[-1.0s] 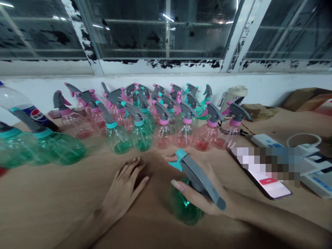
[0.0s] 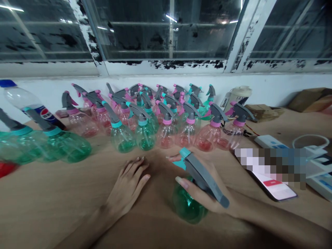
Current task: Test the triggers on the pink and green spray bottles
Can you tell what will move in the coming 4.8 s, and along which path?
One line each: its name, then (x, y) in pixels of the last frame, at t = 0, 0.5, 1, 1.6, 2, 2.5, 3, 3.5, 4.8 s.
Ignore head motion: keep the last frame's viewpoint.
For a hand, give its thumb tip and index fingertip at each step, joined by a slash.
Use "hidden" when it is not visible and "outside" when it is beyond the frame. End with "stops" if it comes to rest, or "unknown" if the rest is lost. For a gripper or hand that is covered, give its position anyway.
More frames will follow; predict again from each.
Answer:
green spray bottle with grey and teal trigger: (190, 195) (190, 196) (192, 198) (166, 200) (99, 201) (93, 152) (97, 142) (95, 139) (95, 139)
green spray bottle with grey and teal trigger: (122, 135) (122, 135) (122, 135) (122, 135) (122, 135) (122, 135) (122, 135) (122, 135) (184, 184)
left hand: (148, 176)/(150, 165) (148, 176)/(149, 166) (150, 179)/(152, 169) (170, 232)/(161, 181) unknown
right hand: (178, 184)/(172, 162) (179, 186)/(173, 164) (179, 184)/(177, 175) (146, 203)/(148, 167) (77, 232)/(92, 160) (131, 197)/(134, 178) (136, 194)/(137, 184) (153, 211)/(154, 199) (196, 205)/(197, 155)

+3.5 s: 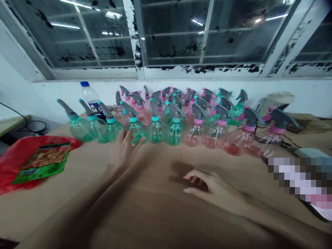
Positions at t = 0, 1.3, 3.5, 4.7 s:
green spray bottle with grey and teal trigger: (156, 129) (212, 177) (228, 170) (231, 172)
left hand: (143, 137)/(136, 128) (229, 191)/(201, 171) (216, 192)/(215, 195) (207, 182)/(205, 171)
right hand: (187, 191)/(185, 182) (231, 191)/(231, 151) (236, 151)/(244, 152) (231, 147)/(237, 152)

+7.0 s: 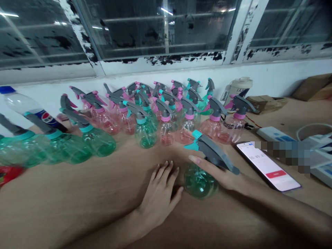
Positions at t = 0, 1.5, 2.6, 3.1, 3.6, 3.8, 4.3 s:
green spray bottle with grey and teal trigger: (201, 174) (157, 198) (121, 142) (120, 138) stops
green spray bottle with grey and teal trigger: (145, 131) (145, 131) (145, 131) (144, 135) (154, 166) (169, 180) (189, 187)
left hand: (179, 188)/(178, 169) (168, 208)/(160, 182) (119, 144)/(112, 134) (117, 140)/(110, 130) (133, 194)/(132, 176) (155, 210)/(148, 179) (185, 213)/(177, 176)
right hand: (194, 156)/(201, 162) (135, 204)/(141, 151) (141, 129)/(149, 118) (133, 129)/(143, 125) (141, 170)/(158, 154) (156, 193)/(170, 160) (186, 199)/(187, 159)

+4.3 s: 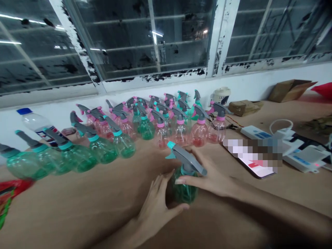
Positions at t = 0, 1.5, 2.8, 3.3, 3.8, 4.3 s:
green spray bottle with grey and teal trigger: (185, 182) (185, 165) stops
left hand: (182, 204)/(174, 173) (158, 165)/(158, 151) (160, 166)/(157, 149) (158, 165)/(151, 149) (163, 172)/(160, 159) (162, 172)/(162, 162)
right hand: (178, 183)/(179, 154) (174, 154)/(179, 148) (176, 151)/(180, 149) (177, 150)/(183, 151) (178, 150)/(182, 150) (177, 149)/(181, 148)

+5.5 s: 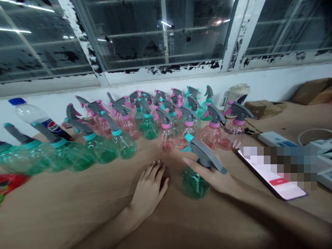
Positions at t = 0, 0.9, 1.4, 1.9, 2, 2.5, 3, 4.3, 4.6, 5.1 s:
right hand: (188, 160)/(190, 156) (187, 159)/(194, 160) (187, 160)/(192, 158) (186, 160)/(191, 160) (186, 160)/(191, 158) (184, 164)/(188, 158) (188, 161)/(188, 163) (186, 166)/(180, 155) stops

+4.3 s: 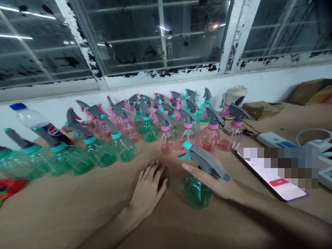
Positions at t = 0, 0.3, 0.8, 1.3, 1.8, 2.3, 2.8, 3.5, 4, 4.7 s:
right hand: (186, 168)/(180, 157) (187, 166)/(181, 158) (187, 166)/(182, 157) (187, 167)/(186, 165) (188, 165)/(190, 170) (185, 171)/(179, 162) (186, 169)/(180, 165) (187, 169)/(182, 165) (190, 164)/(192, 170) (188, 163)/(186, 161)

